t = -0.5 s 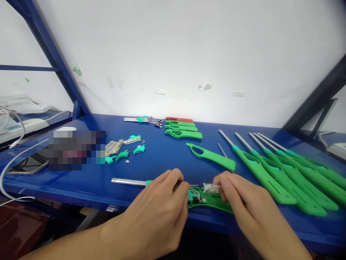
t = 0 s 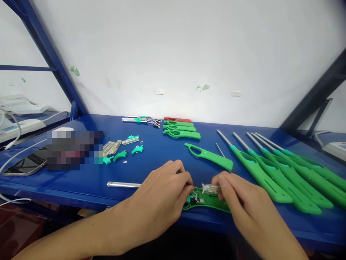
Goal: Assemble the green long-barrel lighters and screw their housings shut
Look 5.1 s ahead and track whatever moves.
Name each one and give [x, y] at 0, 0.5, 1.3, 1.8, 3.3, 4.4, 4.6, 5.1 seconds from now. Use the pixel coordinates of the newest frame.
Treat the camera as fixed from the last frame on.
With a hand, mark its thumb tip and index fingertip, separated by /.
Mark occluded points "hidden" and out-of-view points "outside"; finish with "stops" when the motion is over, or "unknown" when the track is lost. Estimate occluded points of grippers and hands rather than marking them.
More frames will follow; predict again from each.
clear plastic fuel tank: [212, 189] [212, 186] [209, 183] [208, 185] stops
left hand: [190, 185]/[190, 193] [191, 184]/[196, 189] [190, 183]/[195, 188] [191, 185]/[195, 190] [189, 186]/[196, 191] [192, 187]/[196, 190] [191, 187]/[195, 191] [188, 184]/[193, 190]
right hand: [218, 179]/[218, 194] [218, 179]/[219, 195] [216, 181]/[210, 183] [214, 181]/[208, 183] [216, 188]/[204, 185] stops

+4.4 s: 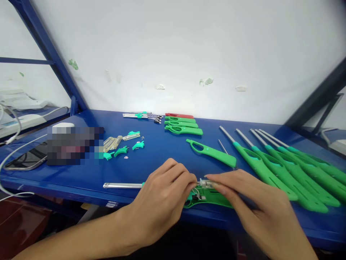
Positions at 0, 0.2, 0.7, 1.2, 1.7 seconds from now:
left hand: [194, 183]/[198, 187] [193, 183]/[198, 187] [190, 180]/[195, 186] [190, 180]/[196, 185] [194, 206]/[192, 178]

